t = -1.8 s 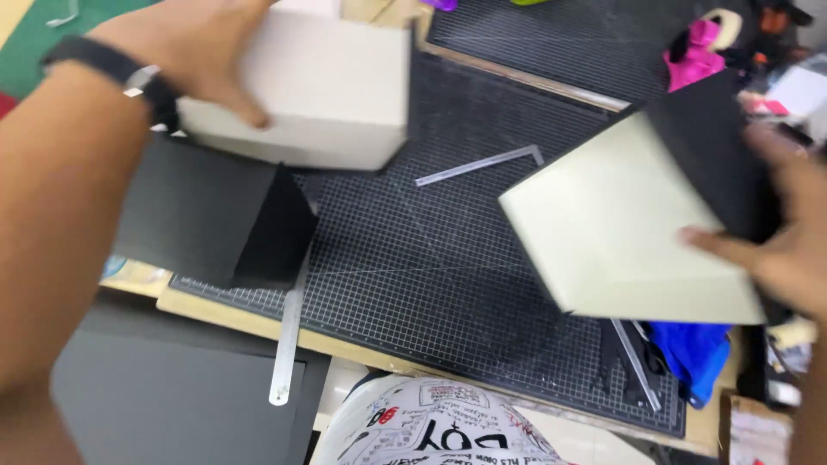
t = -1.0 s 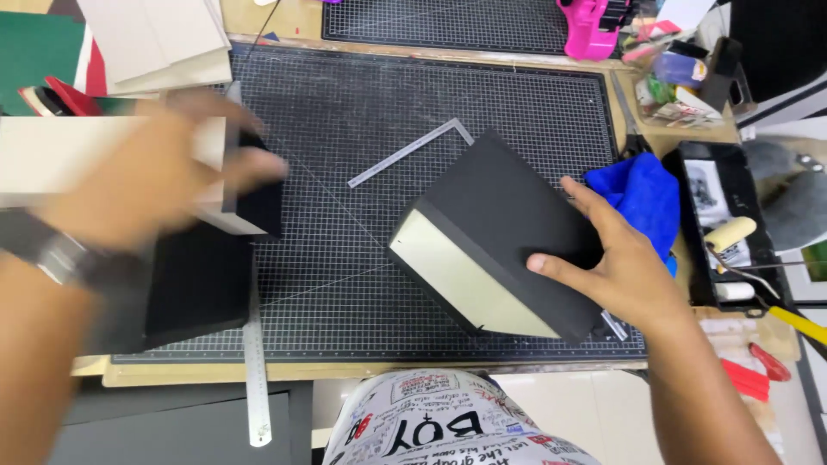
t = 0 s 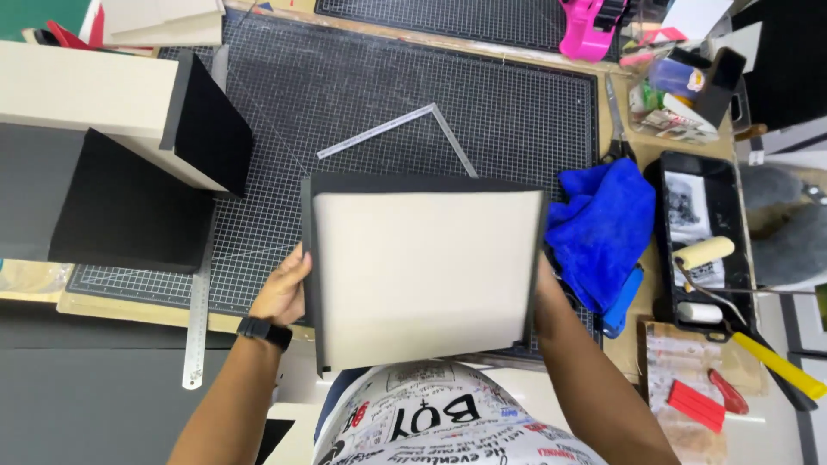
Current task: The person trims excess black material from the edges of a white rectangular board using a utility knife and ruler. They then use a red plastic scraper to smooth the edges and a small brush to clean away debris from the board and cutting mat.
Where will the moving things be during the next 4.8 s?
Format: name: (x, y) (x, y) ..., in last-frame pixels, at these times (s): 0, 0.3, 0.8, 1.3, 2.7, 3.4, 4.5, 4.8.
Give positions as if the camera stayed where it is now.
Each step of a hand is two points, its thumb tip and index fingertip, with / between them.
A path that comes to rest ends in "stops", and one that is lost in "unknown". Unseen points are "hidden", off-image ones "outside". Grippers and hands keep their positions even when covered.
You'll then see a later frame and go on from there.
cream board box with black sides and notched flaps: (424, 269) (420, 281) (433, 267) (399, 269) (400, 228) (396, 235) stops
blue cloth: (601, 232) (601, 232) (601, 232) (601, 232) (601, 232) (599, 205) (576, 148) (576, 148)
black-handled scissors: hidden hidden hidden hidden hidden hidden (586, 274) (623, 309)
left hand: (310, 252)/(324, 223) (307, 262)/(330, 243) (313, 338)/(328, 251) (424, 233)/(421, 237) (385, 191)/(370, 172) (473, 207)/(495, 186) (494, 200)/(492, 198) (495, 196)/(496, 197)
right hand: (513, 248)/(498, 241) (518, 284)/(508, 241) (506, 322)/(520, 258) (476, 322)/(502, 212) (499, 249)/(506, 221) (598, 255)/(602, 241) (585, 291)/(601, 288) (636, 329)/(647, 327)

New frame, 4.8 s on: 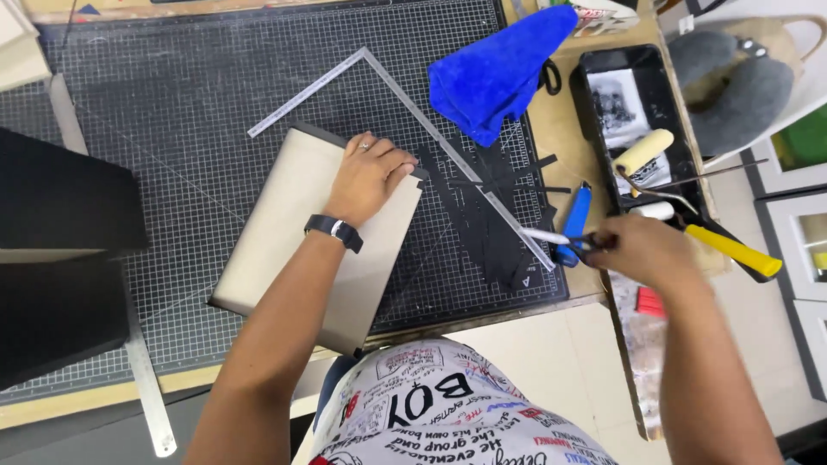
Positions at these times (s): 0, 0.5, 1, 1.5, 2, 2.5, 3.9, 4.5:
cream board box with black sides and notched flaps: (319, 240) (318, 241) (318, 240) (318, 243) (317, 252) (316, 251) (297, 284) (333, 280)
black-handled scissors: (575, 242) (440, 220) (433, 206) (445, 198) (450, 313) (427, 335) (469, 263) (460, 297)
left hand: (410, 164)/(413, 165) (414, 166)/(412, 162) (414, 166)/(410, 163) (410, 161)/(412, 144) (313, 353)/(308, 349) (356, 313)/(347, 307) (243, 344)/(238, 341) (356, 184)/(361, 186)
right hand: (590, 260)/(602, 254) (428, 245)/(444, 235) (425, 227)/(441, 217) (430, 214)/(443, 216) (446, 328)/(459, 320) (418, 355)/(444, 340) (445, 270)/(456, 274) (441, 326)/(450, 326)

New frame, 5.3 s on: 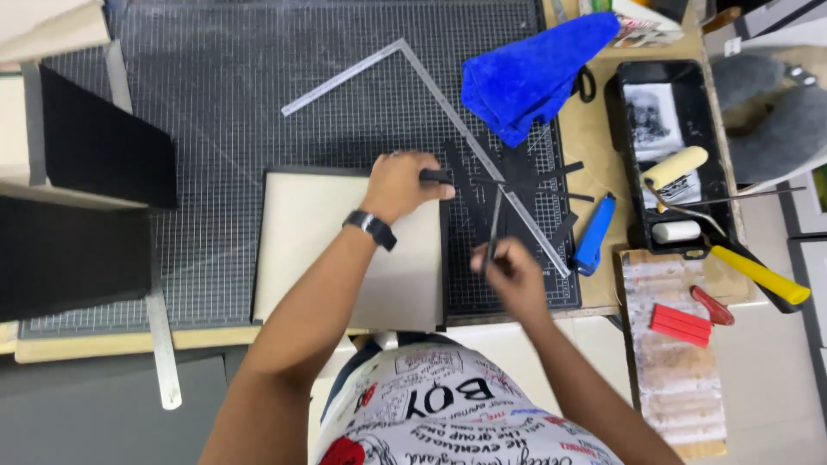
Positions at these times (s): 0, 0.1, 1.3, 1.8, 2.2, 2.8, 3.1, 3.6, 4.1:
cream board box with black sides and notched flaps: (351, 248) (352, 244) (353, 244) (339, 205) (335, 205) (330, 207) (318, 218) (311, 224) (310, 235)
black-handled scissors: (492, 239) (481, 219) (483, 158) (482, 242) (489, 252) (468, 277) (440, 273) (433, 269) (450, 261)
left hand: (449, 188)/(440, 174) (445, 188)/(442, 173) (472, 250)/(440, 219) (407, 274)/(418, 261) (441, 256)/(444, 250) (397, 277)/(399, 278) (376, 282)/(376, 285) (369, 284)/(369, 287) (361, 329)/(357, 330)
right hand: (472, 261)/(484, 262) (478, 242)/(489, 235) (460, 176)/(457, 183) (459, 268)/(455, 264) (473, 272)/(479, 272) (464, 302)/(482, 281) (441, 295)/(456, 268) (437, 294)/(457, 260) (437, 277)/(453, 268)

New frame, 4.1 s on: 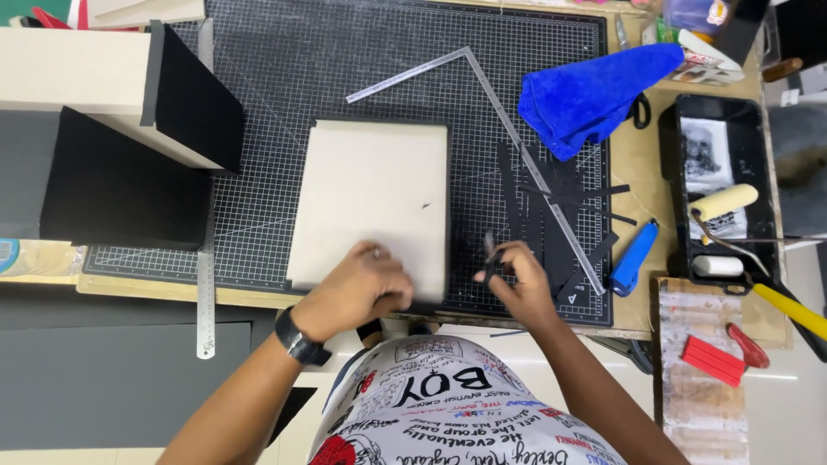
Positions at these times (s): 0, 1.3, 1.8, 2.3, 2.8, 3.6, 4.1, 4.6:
cream board box with black sides and notched flaps: (371, 211) (363, 224) (362, 221) (365, 196) (351, 208) (351, 211) (366, 226) (361, 216)
black-handled scissors: (491, 258) (454, 170) (469, 134) (507, 252) (477, 268) (513, 240) (579, 233) (571, 239)
left hand: (406, 306)/(403, 306) (430, 136)/(428, 133) (442, 211)/(437, 179) (441, 245)/(441, 242) (422, 250)/(419, 251) (425, 262)/(421, 260) (306, 238)/(296, 219) (281, 224)/(272, 220)
right hand: (477, 272)/(493, 265) (455, 191)/(465, 186) (453, 147)/(444, 155) (494, 273)/(495, 270) (480, 295)/(493, 276) (493, 256)/(503, 256) (586, 253)/(588, 240) (458, 198)/(461, 217)

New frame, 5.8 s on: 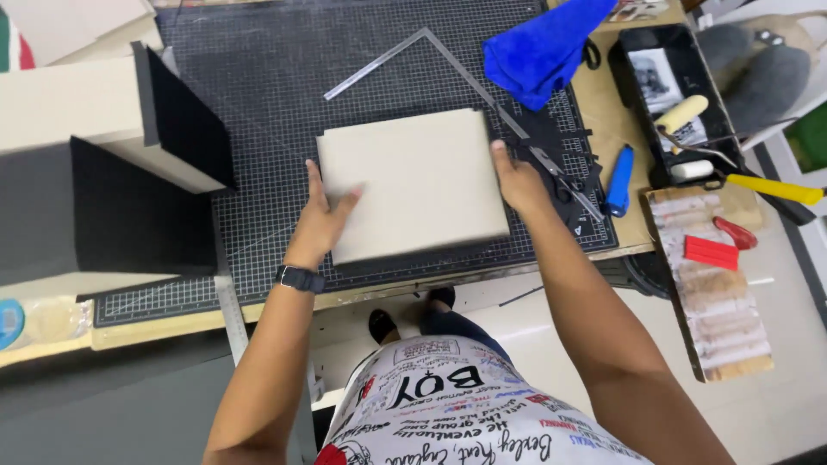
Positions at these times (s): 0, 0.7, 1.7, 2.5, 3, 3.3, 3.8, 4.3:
cream board box with black sides and notched flaps: (412, 187) (441, 162) stops
red plastic scraper: (711, 252) (711, 252) (561, 166) (489, 83) (542, 219) (549, 181) (557, 187) (557, 187)
left hand: (367, 188)/(317, 161) (502, 230)/(501, 209) (508, 160)/(499, 123) (489, 140)/(479, 109) (492, 137)/(480, 109) (526, 160)/(512, 115) (539, 164)/(522, 117) (542, 164)/(525, 120)
right hand: (494, 142)/(497, 173) (712, 210)/(725, 201) (570, 156)/(572, 138) (493, 79)/(495, 69) (551, 212)/(544, 205) (564, 182)/(565, 159) (741, 128)/(792, 139) outside/(819, 76)

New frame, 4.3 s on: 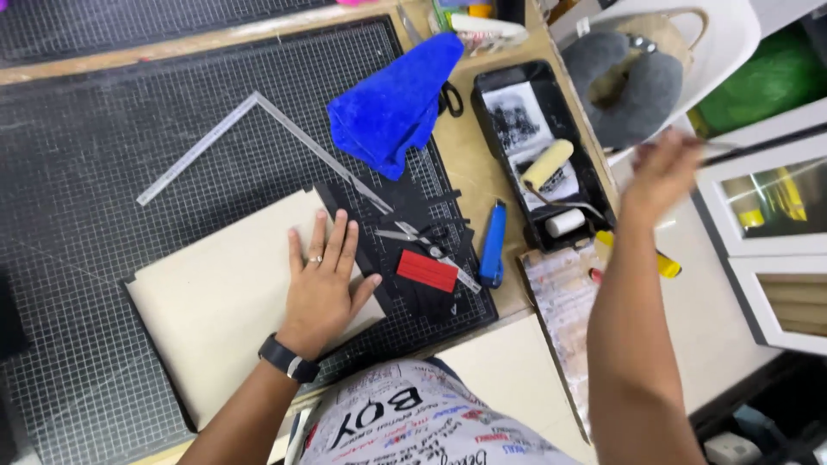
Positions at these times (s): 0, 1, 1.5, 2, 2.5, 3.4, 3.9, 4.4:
thin long-handled brush: (756, 146) (566, 153) (488, 181) (377, 220) (428, 287) (465, 281) (423, 267) (546, 154)
left hand: (381, 277)/(356, 225) (381, 276)/(354, 218) (383, 278)/(361, 232) (369, 272)/(364, 241) (322, 287)/(318, 244) (317, 217)/(337, 160) (318, 214)/(350, 170) (315, 208)/(352, 167)
right hand: (676, 135)/(670, 134) (555, 146)/(552, 150) (487, 179)/(490, 181) (355, 209)/(351, 212) (398, 275)/(392, 279) (426, 269)/(419, 277) (402, 255)/(395, 257) (558, 145)/(553, 153)

